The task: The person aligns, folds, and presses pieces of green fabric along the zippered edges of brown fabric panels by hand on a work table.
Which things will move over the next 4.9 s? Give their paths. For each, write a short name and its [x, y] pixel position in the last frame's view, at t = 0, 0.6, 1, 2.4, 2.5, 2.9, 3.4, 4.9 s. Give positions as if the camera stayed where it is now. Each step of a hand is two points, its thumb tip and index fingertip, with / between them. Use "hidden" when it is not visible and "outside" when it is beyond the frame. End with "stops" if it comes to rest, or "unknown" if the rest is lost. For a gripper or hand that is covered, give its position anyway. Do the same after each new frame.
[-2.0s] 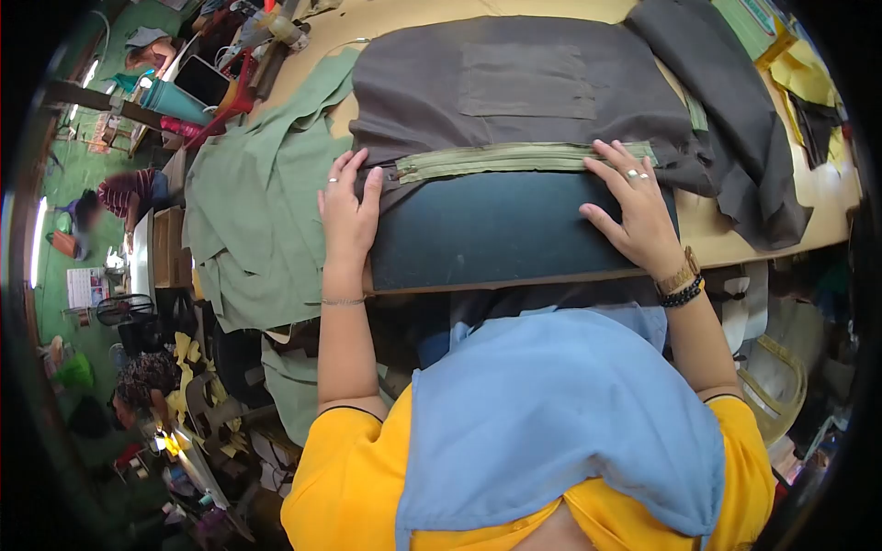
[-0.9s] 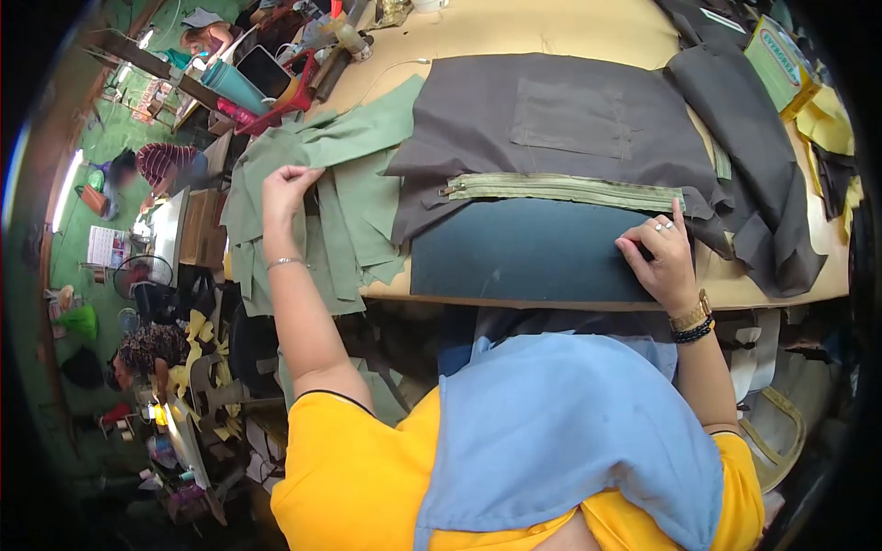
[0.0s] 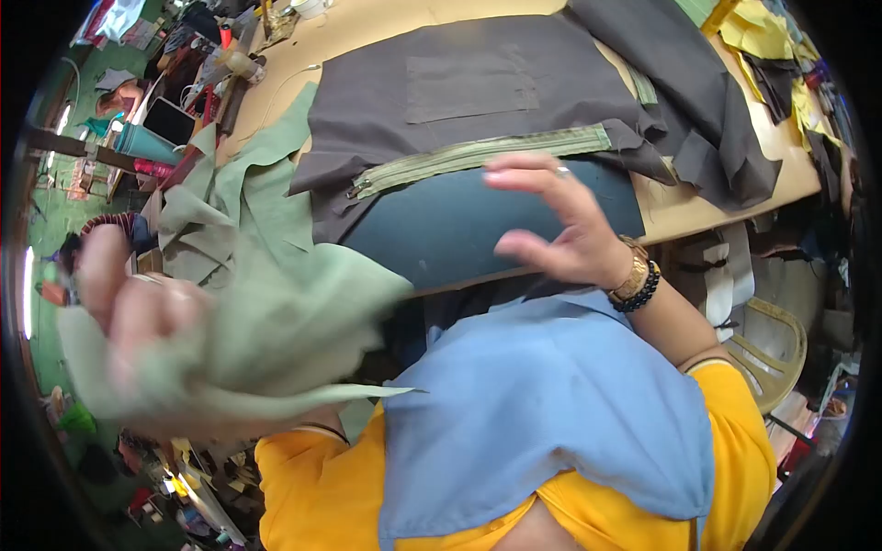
green fabric piece: [262, 337] [396, 335] [438, 241] [492, 237] [491, 239] [488, 237] [484, 231] [485, 206]
left hand: [92, 277]/[109, 272] [132, 338]/[142, 348] [351, 166]/[357, 149] [460, 206]/[454, 211] [461, 205]/[453, 211] [456, 208]/[454, 212] [454, 202]/[452, 195] [457, 164]/[445, 165]
right hand: [499, 251]/[488, 182] [593, 273]/[592, 256] [519, 196]/[529, 191] [541, 190]/[546, 188] [543, 188]/[546, 188] [549, 189]/[550, 185] [522, 192]/[529, 178] [504, 157]/[515, 154]

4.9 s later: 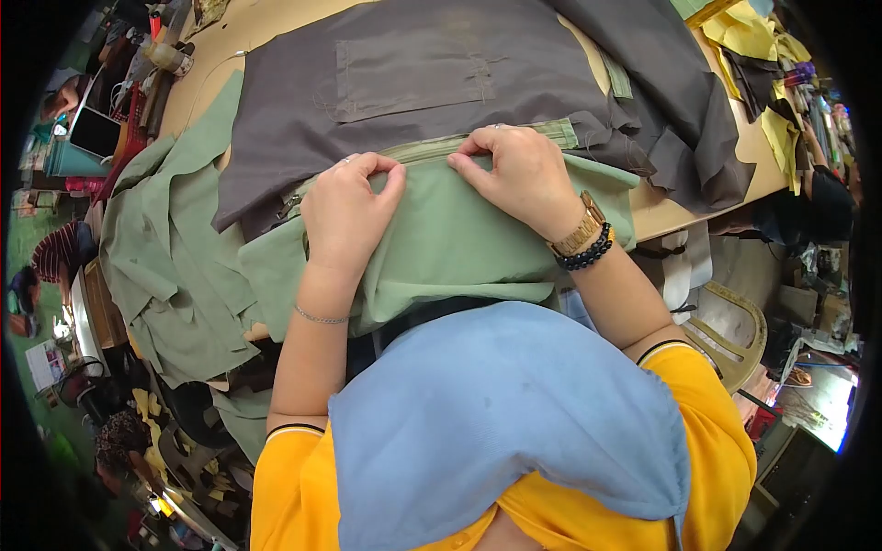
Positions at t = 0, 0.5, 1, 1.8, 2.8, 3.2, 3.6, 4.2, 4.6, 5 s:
green fabric piece: [434, 234] [438, 236] [452, 230] [467, 223] [441, 233] [444, 235] [443, 233] [439, 233] [435, 227] [437, 226]
left hand: [399, 169]/[385, 169] [411, 176]/[394, 157] [474, 231]/[446, 167] [488, 235]/[456, 162] [519, 239]/[488, 160] [519, 239]/[488, 159] [526, 237]/[496, 155] [543, 235]/[518, 153] [547, 231]/[519, 152] [552, 232]/[532, 150]
right hand: [455, 160]/[468, 154] [455, 163]/[470, 155] [509, 156]/[519, 150] [513, 151]/[521, 148] [533, 170]/[545, 163] [539, 152]/[547, 142] [540, 146]/[547, 142] [539, 147]/[542, 148] [568, 149]/[571, 144] [565, 150]/[571, 144]

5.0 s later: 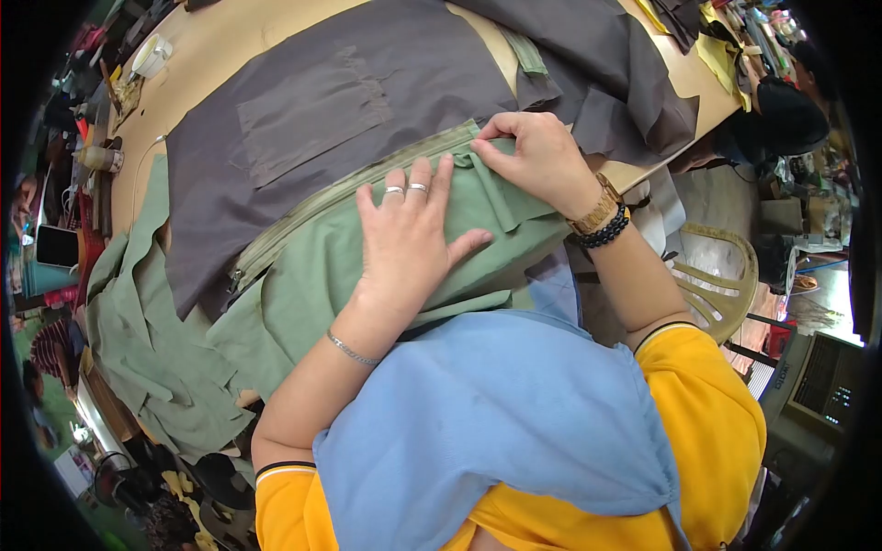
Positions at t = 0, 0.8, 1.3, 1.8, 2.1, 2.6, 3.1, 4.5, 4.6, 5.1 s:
green fabric piece: [369, 262] [369, 258] [345, 281] [350, 292] [351, 290] [352, 289] [353, 293] [346, 301] [341, 303] [339, 305]
left hand: [486, 235]/[443, 158] [487, 236]/[441, 160] [447, 244]/[417, 179] [301, 250]/[291, 243] [293, 241]/[285, 243] [294, 235]/[283, 242] [293, 236]/[282, 239] [268, 253]/[259, 254] [262, 261]/[255, 260] [253, 260]/[249, 265]
right hand: [478, 147]/[485, 138] [489, 136]/[492, 131] [487, 161]/[474, 147] [352, 259]/[328, 216] [354, 264]/[330, 217] [355, 267]/[330, 217] [345, 271]/[313, 226] [314, 295]/[283, 243] stops

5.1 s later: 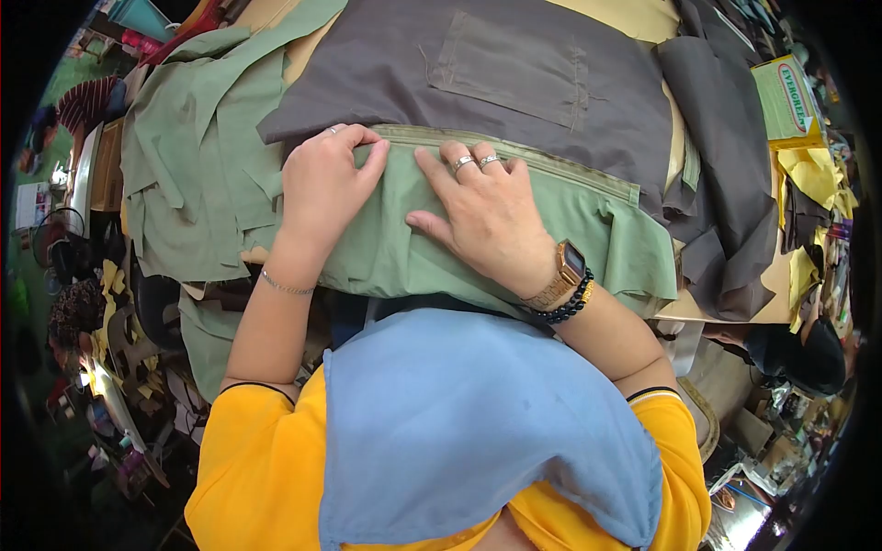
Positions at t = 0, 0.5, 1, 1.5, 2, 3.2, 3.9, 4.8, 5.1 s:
left hand: [382, 144]/[371, 145] [353, 158]/[353, 144] [315, 145]/[316, 138] [338, 141]/[336, 130] [368, 171]/[358, 148] [364, 155]/[365, 133] [367, 144]/[357, 143] stops
right hand: [414, 219]/[428, 153] [404, 210]/[412, 149] [407, 211]/[413, 148] [409, 210]/[416, 150] [411, 213]/[419, 151] [411, 210]/[418, 150] [411, 214]/[421, 152] [383, 135]/[381, 125] [388, 122]/[387, 109]

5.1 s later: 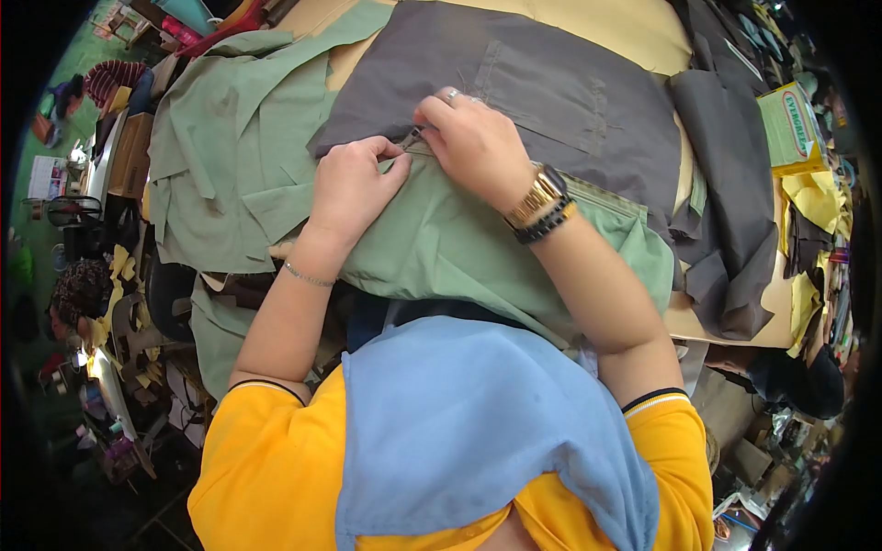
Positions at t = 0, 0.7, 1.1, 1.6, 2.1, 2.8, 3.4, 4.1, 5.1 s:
brown fabric panel with green zipper: [532, 99] [532, 99] [532, 99] [532, 99] [532, 99] [532, 99] [573, 110] [617, 118] [618, 86]
green fabric piece: [458, 245] [454, 251] [452, 251] [445, 252] [446, 253] [465, 245] [485, 217] [455, 211] [480, 132]
left hand: [406, 157]/[396, 154] [405, 157]/[391, 158] [403, 156]/[391, 156] [375, 157]/[367, 155] [376, 152]/[366, 152] [379, 154]/[360, 147] [415, 97]/[414, 91] [551, 219]/[559, 216] unknown
right hand: [427, 136]/[428, 123] [444, 187]/[440, 169] [449, 189]/[427, 164] [448, 185]/[426, 159] [447, 185]/[427, 159] [503, 227]/[515, 184] [617, 262]/[632, 252] [486, 129]/[470, 131] unknown

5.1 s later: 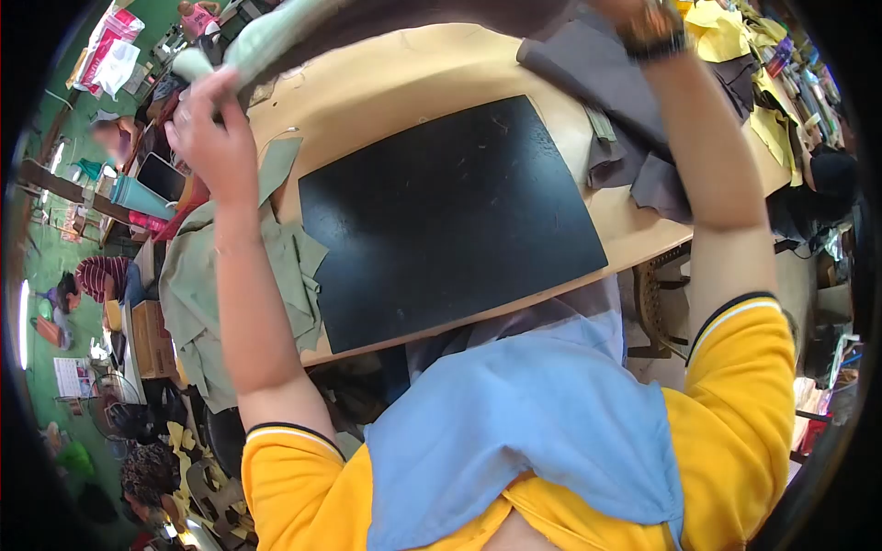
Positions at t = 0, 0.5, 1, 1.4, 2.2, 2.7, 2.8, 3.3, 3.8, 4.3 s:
green fabric piece: [414, 197] [404, 155] stops
green fabric piece: hidden [234, 309] [234, 309] [234, 309] [234, 309] [234, 309] [219, 301] [252, 309] [342, 390] [446, 286]

